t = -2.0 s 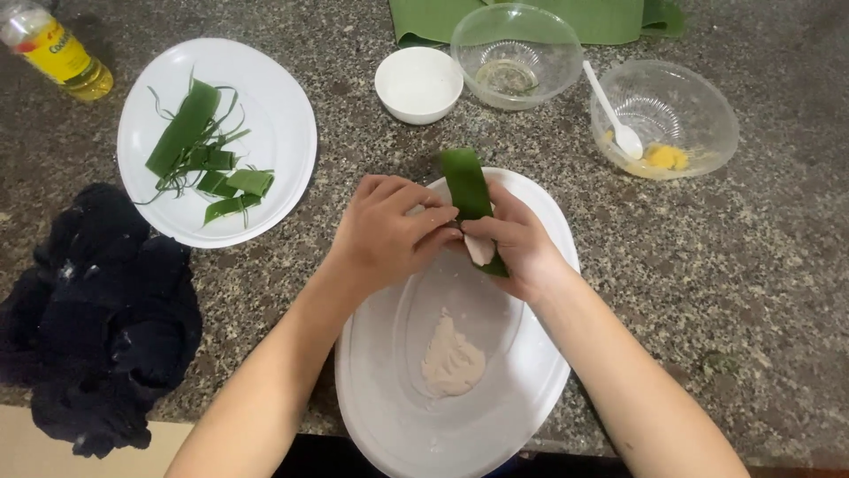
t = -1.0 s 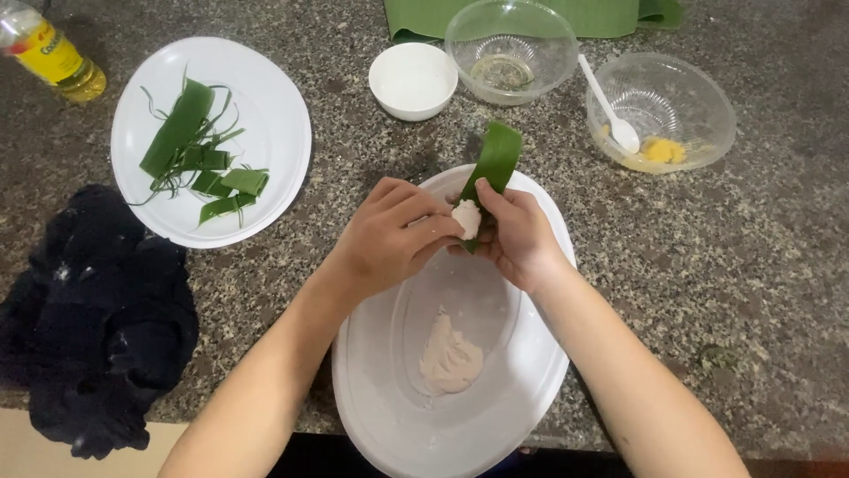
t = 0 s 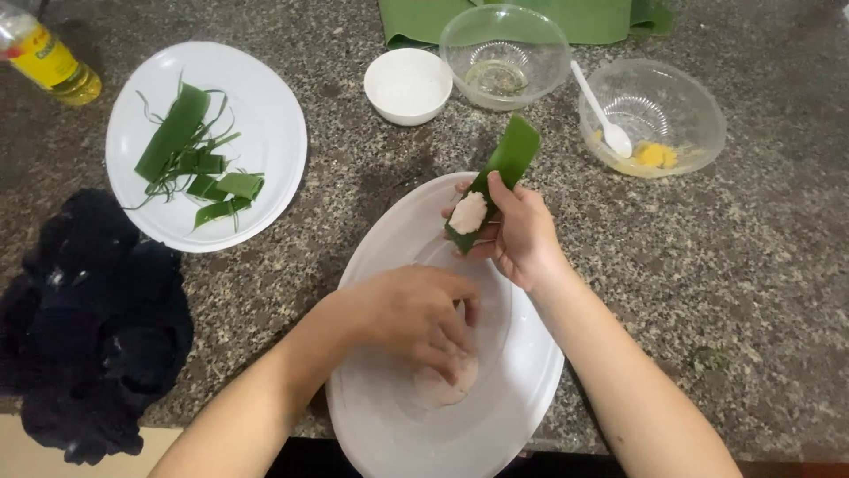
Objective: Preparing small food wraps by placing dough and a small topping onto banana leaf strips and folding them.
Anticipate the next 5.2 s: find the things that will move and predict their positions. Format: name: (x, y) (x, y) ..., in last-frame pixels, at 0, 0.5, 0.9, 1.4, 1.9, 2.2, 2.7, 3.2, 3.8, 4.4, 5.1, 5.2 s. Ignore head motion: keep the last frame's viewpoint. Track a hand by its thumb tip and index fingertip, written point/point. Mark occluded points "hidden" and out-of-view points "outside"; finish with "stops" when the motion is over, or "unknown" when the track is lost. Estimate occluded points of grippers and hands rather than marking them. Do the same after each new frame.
green banana leaf wrapper strip: (496, 179) (492, 179) (468, 200) (484, 186) (503, 170) (518, 163) (528, 159) (537, 166) (478, 224) (484, 229) (494, 220) (497, 222)
small piece of pale dough: (467, 212) (464, 213) (458, 211) (466, 212) (475, 214) (506, 207) (515, 204) (523, 207) (473, 209) (479, 219) (484, 207) (490, 206)
white plastic spoon: (601, 114) (601, 114) (601, 114) (614, 160) (589, 118) (576, 136) (587, 154) (608, 172) (618, 185) (628, 196) (643, 191) (640, 186)
left hand: (468, 379)/(464, 361) (464, 371)/(478, 344) (607, 126)/(633, 127) (617, 177)/(606, 156) (572, 116)/(576, 117) (557, 115)/(555, 126) (571, 119)/(571, 129) (591, 133)/(593, 142) (630, 135)/(623, 161) (620, 158)/(611, 174) (647, 158)/(632, 165) (637, 151)/(634, 158)
right hand: (491, 175)/(459, 190) (480, 175)/(457, 190) (466, 177)/(449, 184) (480, 173)/(454, 183) (489, 175)/(459, 191) (507, 160)/(483, 184) (514, 155)/(498, 193) (521, 158)/(502, 203) (473, 238)/(483, 176) (485, 236)/(487, 228) (476, 248)/(487, 160) (475, 222)/(483, 155)

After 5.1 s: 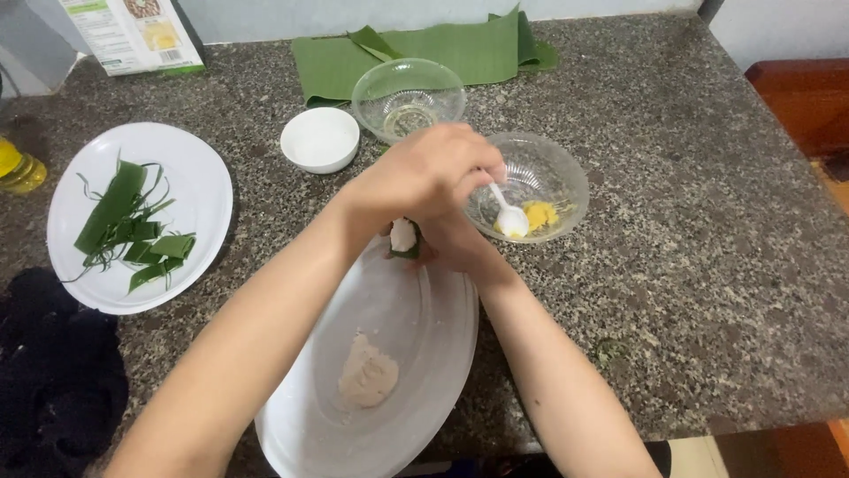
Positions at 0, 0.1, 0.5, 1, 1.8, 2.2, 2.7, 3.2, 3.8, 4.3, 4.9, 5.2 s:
green banana leaf wrapper strip: (413, 246) (410, 247) (407, 249) (398, 185) (398, 201) (392, 201) (389, 203) (385, 212) (373, 212) (377, 209) (348, 199) (357, 200)
small piece of pale dough: (402, 235) (402, 234) (400, 233) (391, 231) (392, 238) (389, 238) (386, 243) (380, 248) (372, 250) (366, 244) (353, 238) (355, 228)
white plastic spoon: (503, 206) (499, 203) (493, 183) (346, 210) (347, 225) (358, 248) (343, 237) (327, 210) (506, 193) stops
small dab of yellow filling: (515, 235) (516, 235) (528, 213) (389, 216) (370, 232) (376, 240) (382, 248) (381, 253) (372, 254) (365, 249) (357, 241) (353, 236)
left hand: (496, 178)/(488, 186) (485, 175)/(487, 180) (463, 159)/(473, 158) (287, 221)/(293, 214) (269, 228)/(281, 243) (291, 244)/(297, 245) (275, 234)/(284, 240) (258, 216)/(264, 212) (324, 220)/(329, 185) (352, 267)/(347, 264) (354, 254)/(345, 246) (354, 244)/(340, 249)
right hand: (399, 273)/(399, 193) (387, 249)/(393, 189) (396, 191)/(383, 194) (389, 188)/(380, 217) (391, 196)/(385, 222) (385, 200)/(381, 225) (382, 203)/(376, 230) (376, 205)/(369, 234) (365, 213)/(358, 235) (380, 207)/(372, 223) (342, 254)/(335, 238) (367, 237)/(352, 225)

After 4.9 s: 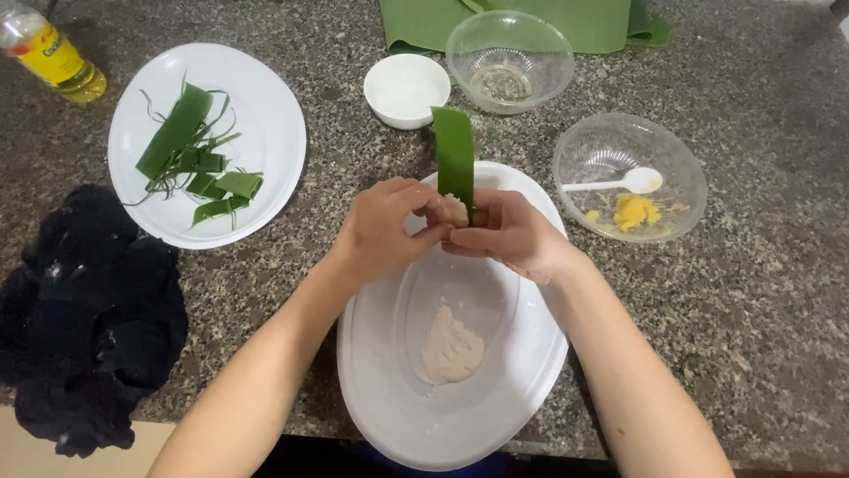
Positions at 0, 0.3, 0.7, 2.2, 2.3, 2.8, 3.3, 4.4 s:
green banana leaf wrapper strip: (455, 166) (466, 169) (470, 168) (452, 218) (452, 218) (453, 216) (443, 206) (446, 221)
left hand: (447, 227)/(442, 217) (459, 218)/(446, 222) (459, 209)/(444, 213) (441, 200)/(444, 195) (439, 200)/(443, 196) (434, 224)/(448, 215) (433, 205)/(441, 199) (436, 198)/(441, 199)
right hand: (444, 227)/(431, 207) (468, 212)/(447, 194) (479, 203)/(451, 188) (465, 207)/(439, 202) (465, 206)/(438, 202) (479, 217)/(445, 182) (457, 216)/(444, 192) (448, 213)/(447, 198)

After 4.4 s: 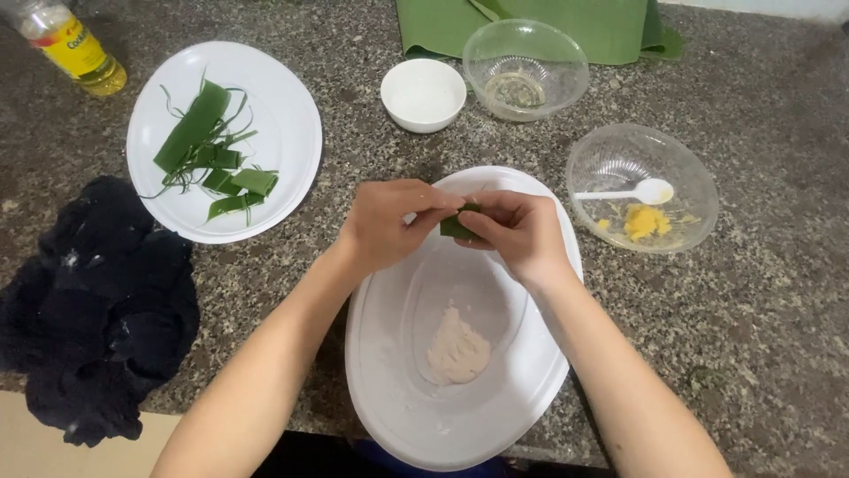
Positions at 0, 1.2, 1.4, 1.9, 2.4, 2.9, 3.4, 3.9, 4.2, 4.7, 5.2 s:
green banana leaf wrapper strip: (460, 224) (466, 213) (466, 213) (454, 228) (474, 219) (504, 189) (508, 186) (516, 182) (515, 179) (493, 193) (458, 225)
thin banana leaf tie string: (155, 195) hidden hidden hidden (465, 197) (481, 210) (480, 208) (476, 197) (475, 205) (454, 199) (449, 219)
left hand: (452, 201)/(457, 202) (157, 152)/(158, 147) (147, 135)/(152, 141) (278, 109)/(288, 102) (451, 203)/(457, 202) (465, 220)/(466, 218) (459, 227)/(459, 222) (435, 203)/(434, 201) (433, 202)/(435, 203) (412, 192)/(418, 196) (436, 215)/(439, 222)
right hand: (462, 216)/(460, 202) (469, 208)/(480, 202) (470, 209)/(482, 204) (460, 227)/(472, 216) (476, 215)/(496, 214) (515, 188)/(534, 189) (513, 179)/(533, 180) (524, 171)/(542, 173) (522, 171)/(542, 172) (497, 190)/(514, 186) (456, 225)/(465, 213)

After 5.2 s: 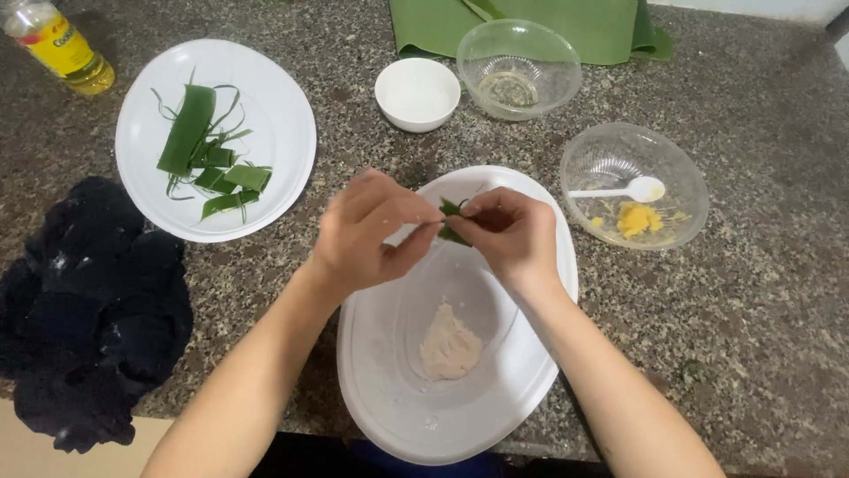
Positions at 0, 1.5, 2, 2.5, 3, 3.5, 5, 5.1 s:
green banana leaf wrapper strip: (454, 223) (465, 208) (456, 208) (432, 179) (415, 164) (445, 231) (437, 253) (444, 252)
thin banana leaf tie string: (446, 218) (463, 227) (444, 197) (440, 214) (429, 213) (440, 211) (443, 236) (448, 232)
left hand: (434, 213)/(436, 221) (455, 219)/(457, 219) (444, 197)/(440, 199) (412, 162)/(407, 170) (392, 155)/(392, 156) (437, 205)/(437, 204) (438, 239)/(436, 238) (441, 236)/(438, 235)
right hand: (452, 223)/(461, 212) (473, 206)/(484, 203) (461, 228)/(478, 186) (447, 227)/(444, 231) (443, 250)/(441, 255) (454, 232)/(465, 225) (453, 238)/(453, 239) (456, 234)/(458, 233)

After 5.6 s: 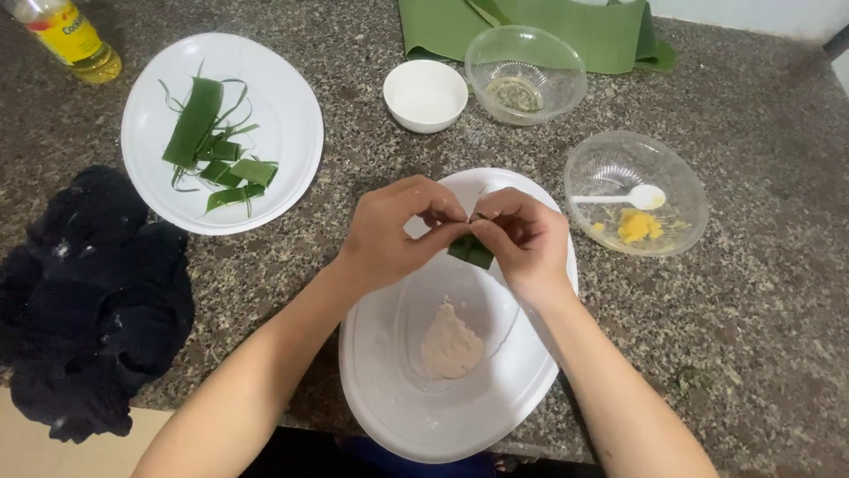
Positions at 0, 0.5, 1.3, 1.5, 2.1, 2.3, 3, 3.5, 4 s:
thin banana leaf tie string: (470, 220) (462, 198) (464, 204) (467, 205) (469, 204) (470, 201) (479, 203) (475, 207) (470, 206)
left hand: (468, 225)/(459, 219) (461, 215)/(445, 202) (468, 219)/(462, 212) (465, 213)/(458, 210) (460, 216)/(465, 203) (452, 209)/(462, 204) (458, 214)/(463, 209) (462, 217)/(465, 207) (456, 208)/(456, 209)
right hand: (475, 220)/(481, 219) (470, 228)/(482, 216) (466, 222)/(477, 193) (463, 220)/(471, 199) (473, 214)/(478, 204) stops

